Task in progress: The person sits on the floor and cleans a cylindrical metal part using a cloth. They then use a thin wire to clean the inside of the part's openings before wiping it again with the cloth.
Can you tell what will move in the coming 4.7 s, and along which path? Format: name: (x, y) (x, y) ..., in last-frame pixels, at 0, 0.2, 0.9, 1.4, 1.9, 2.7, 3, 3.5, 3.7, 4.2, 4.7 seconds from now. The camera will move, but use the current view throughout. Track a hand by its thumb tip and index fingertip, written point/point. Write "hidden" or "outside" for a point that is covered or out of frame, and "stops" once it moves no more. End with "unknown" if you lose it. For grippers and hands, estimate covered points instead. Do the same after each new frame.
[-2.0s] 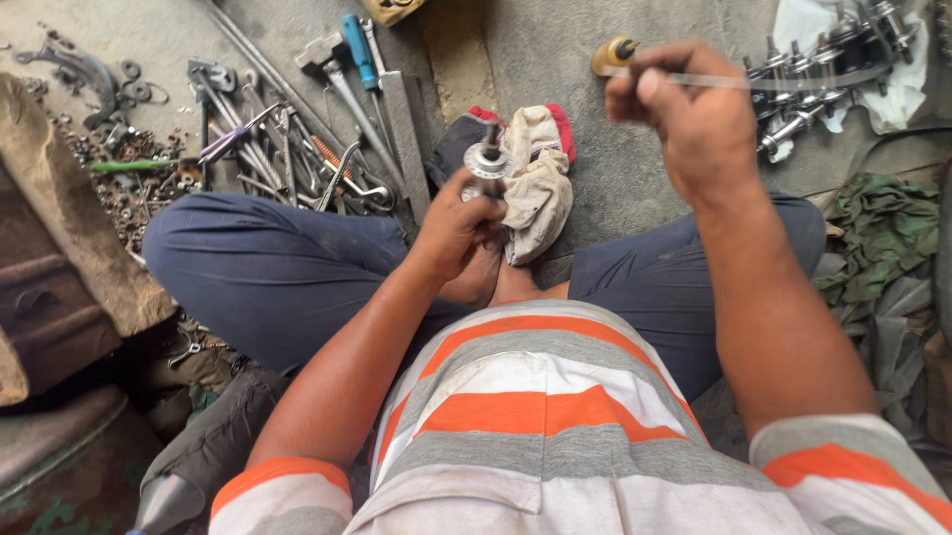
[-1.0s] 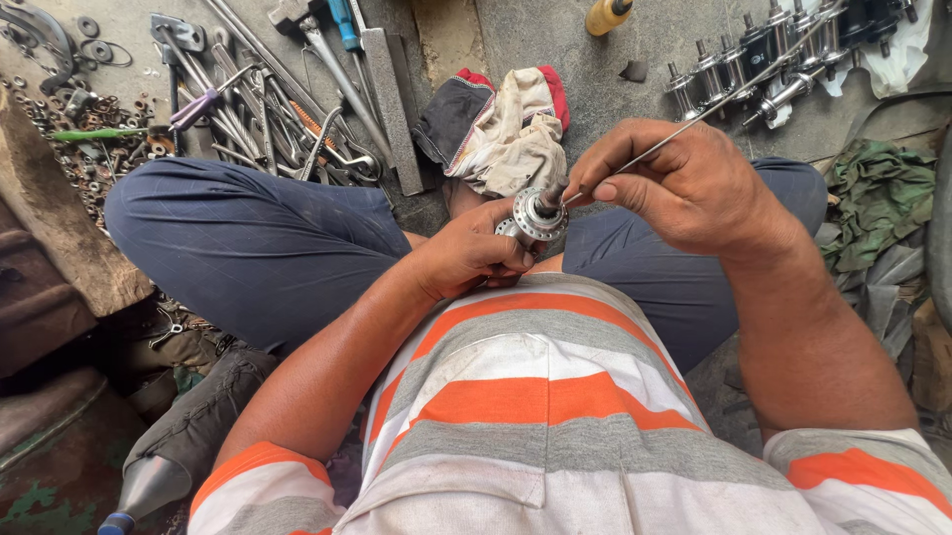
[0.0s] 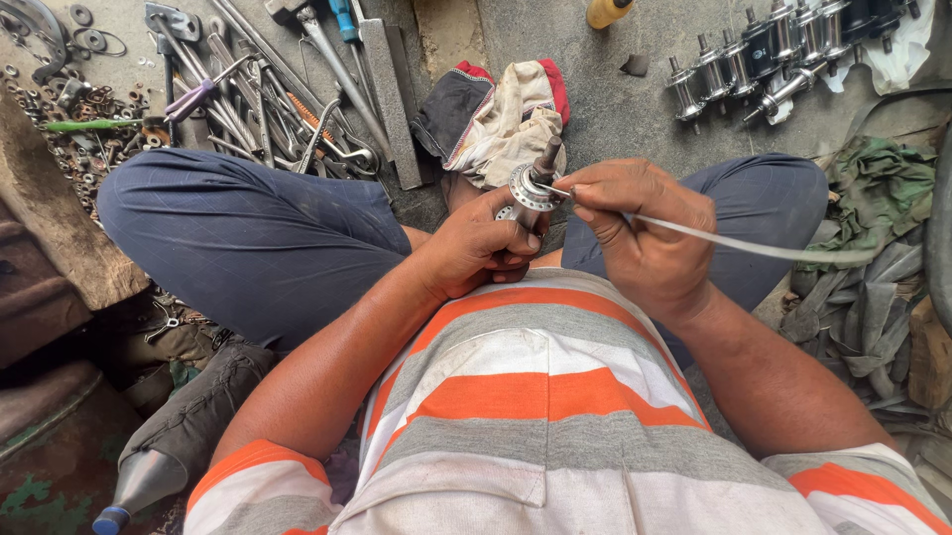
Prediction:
silver metal bicycle hub: (527, 198) (527, 196) (531, 211) (534, 207) (532, 202) (526, 208) (518, 220) (522, 223) (524, 220) (536, 230) (538, 233)
thin bent metal wire: (744, 247) (749, 257) (797, 284) (717, 372) (802, 232) (692, 354) (738, 383) (780, 342) (795, 265) (792, 154) (789, 110)
left hand: (528, 245)/(540, 223) (529, 242)/(539, 221) (530, 257)/(550, 220) (538, 254)/(554, 220) (534, 252)/(547, 225) (544, 227)/(538, 202) (552, 230)/(538, 202) (574, 242)/(554, 194) (578, 249)/(554, 198) (547, 227)/(554, 210) (540, 241)/(555, 220)
right hand: (575, 210)/(579, 197) (585, 212)/(591, 198) (574, 235)/(580, 223) (561, 240)/(566, 231) (627, 209)/(633, 189) (582, 232)/(582, 230) (573, 266)/(583, 260) (578, 265)/(588, 254) (584, 253)/(589, 234) (594, 238)/(590, 227) (609, 226)/(608, 210)

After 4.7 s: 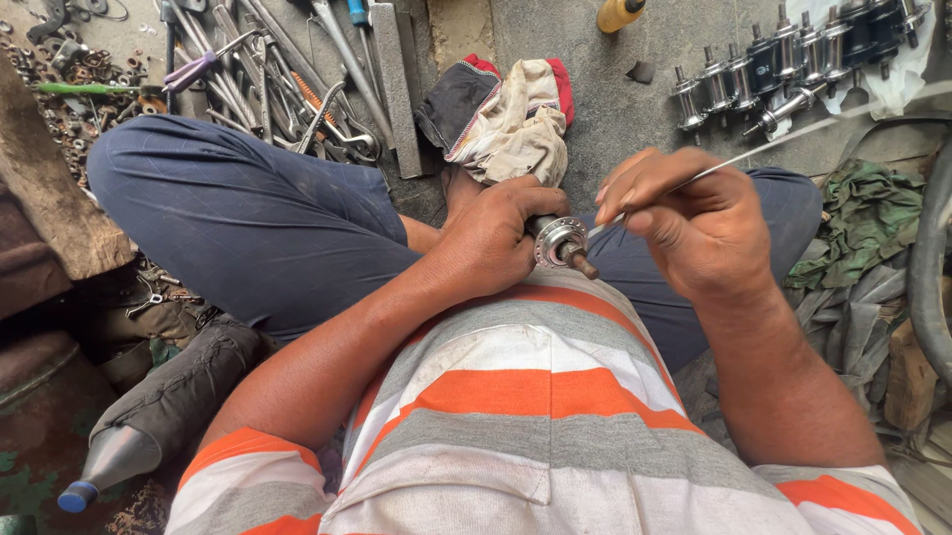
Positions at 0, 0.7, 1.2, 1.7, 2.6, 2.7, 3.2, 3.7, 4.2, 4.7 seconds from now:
silver metal bicycle hub: (550, 233) (550, 220) (550, 219) (545, 212) (546, 203) (546, 202) (543, 202) (538, 190) (483, 146) (466, 125)
thin bent metal wire: (818, 126) (848, 282) (779, 233) (850, 205) (842, 184) (843, 196) (813, 201) (892, 146) outside (681, 100)
left hand: (551, 241)/(568, 222) (553, 216)/(564, 200) (574, 223)/(565, 201) (549, 213)/(559, 195) (524, 201)/(546, 179) (524, 200)/(546, 178) (528, 200)/(547, 181) (533, 190)/(539, 167) (460, 164)/(476, 137) (451, 137)/(465, 111)
right hand: (632, 227)/(631, 212) (624, 249)/(635, 235) (633, 245)/(640, 225) (639, 219)/(651, 206) (633, 210)/(642, 194) (632, 207)/(641, 192) (626, 214)/(628, 198) (630, 212)/(639, 197) (632, 38)/(639, 26) (633, 78)/(613, 69)

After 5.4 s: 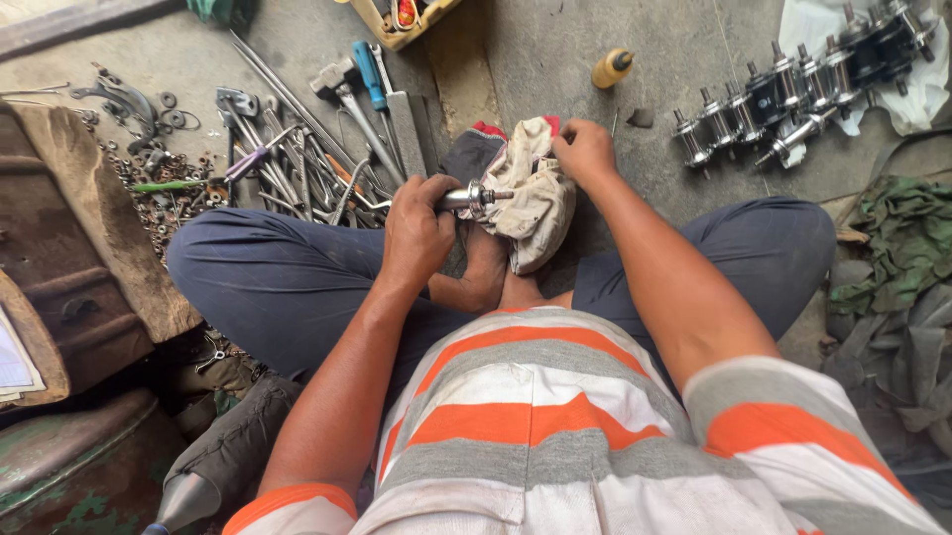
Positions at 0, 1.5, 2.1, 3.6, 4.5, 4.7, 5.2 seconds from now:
silver metal bicycle hub: (460, 198) (473, 214) (484, 207) stops
white, red and dark cloth rag: (518, 178) (495, 184) (500, 181) (492, 175) (493, 175) (493, 173) (501, 176)
left hand: (444, 206)/(457, 184) (463, 220)/(465, 200) (456, 210)/(468, 192) (456, 200)/(468, 184) stops
right hand: (554, 139)/(561, 138) (511, 231)/(511, 214) (531, 194)/(518, 177) (520, 202)/(515, 189) (517, 203)/(515, 196) (513, 208)/(519, 199) (539, 174)/(539, 162)

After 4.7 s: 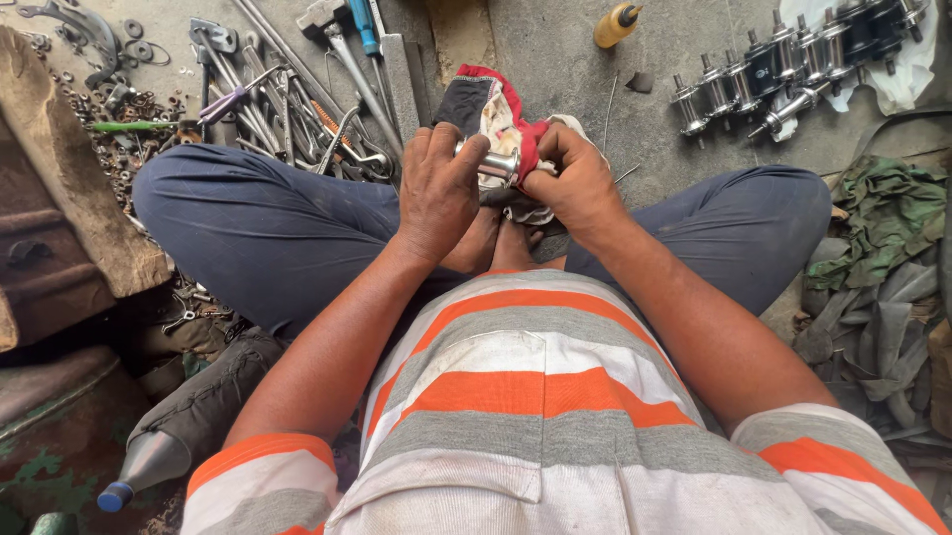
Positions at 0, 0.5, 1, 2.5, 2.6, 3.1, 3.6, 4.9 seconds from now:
silver metal bicycle hub: (497, 165) (498, 167) (499, 178) (492, 172) (492, 168) (486, 162) (541, 166) (738, 290)
white, red and dark cloth rag: (510, 132) (520, 134) (519, 137) (516, 130) (517, 127) (531, 139) (525, 130) (525, 130)
left hand: (471, 168)/(485, 143) (470, 165)/(486, 144) (482, 185)/(490, 164) (491, 193)/(498, 165) (484, 188)/(488, 165) (470, 182)/(475, 153) (519, 202)/(518, 139) (714, 279)/(726, 262)
right hand: (525, 174)/(532, 165) (556, 138)/(557, 125) (536, 189)/(542, 169) (530, 184)/(533, 168) (527, 184)/(529, 167) (584, 146)/(592, 120) (600, 169)/(594, 164) (782, 306)/(744, 330)

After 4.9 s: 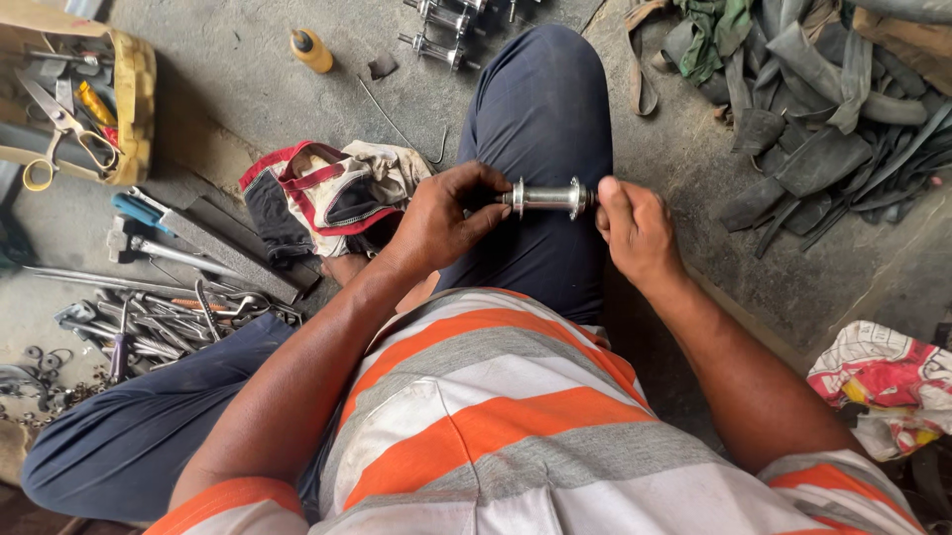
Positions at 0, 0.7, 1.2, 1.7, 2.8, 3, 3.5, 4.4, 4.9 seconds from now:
silver metal bicycle hub: (546, 198) (545, 194) (540, 193) (540, 191) (538, 196) (536, 198) (540, 198) (538, 209) (531, 216)
left hand: (505, 212)/(504, 190) (505, 210)/(503, 187) (500, 212)/(499, 189) (501, 209)/(500, 186) (487, 203)/(486, 193) (491, 211)/(493, 188) (495, 217)/(495, 186) (484, 211)/(482, 201) (480, 215)/(487, 200)
right hand: (601, 176)/(602, 217) (607, 182)/(600, 201) (601, 174)/(592, 210) (596, 188)/(594, 200) (577, 206)/(585, 183) (588, 210)/(586, 181) (592, 208)/(594, 183) (574, 224)/(585, 208) (573, 230)/(578, 211)

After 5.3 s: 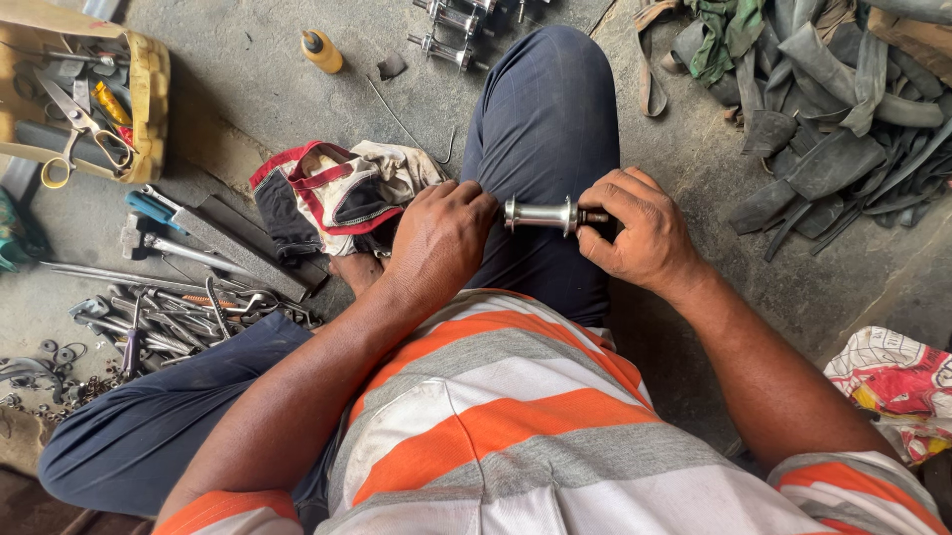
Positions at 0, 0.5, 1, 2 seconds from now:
right hand: (580, 227)/(586, 207) (576, 220)/(582, 218) (578, 222)/(586, 201) (580, 206)/(584, 208)

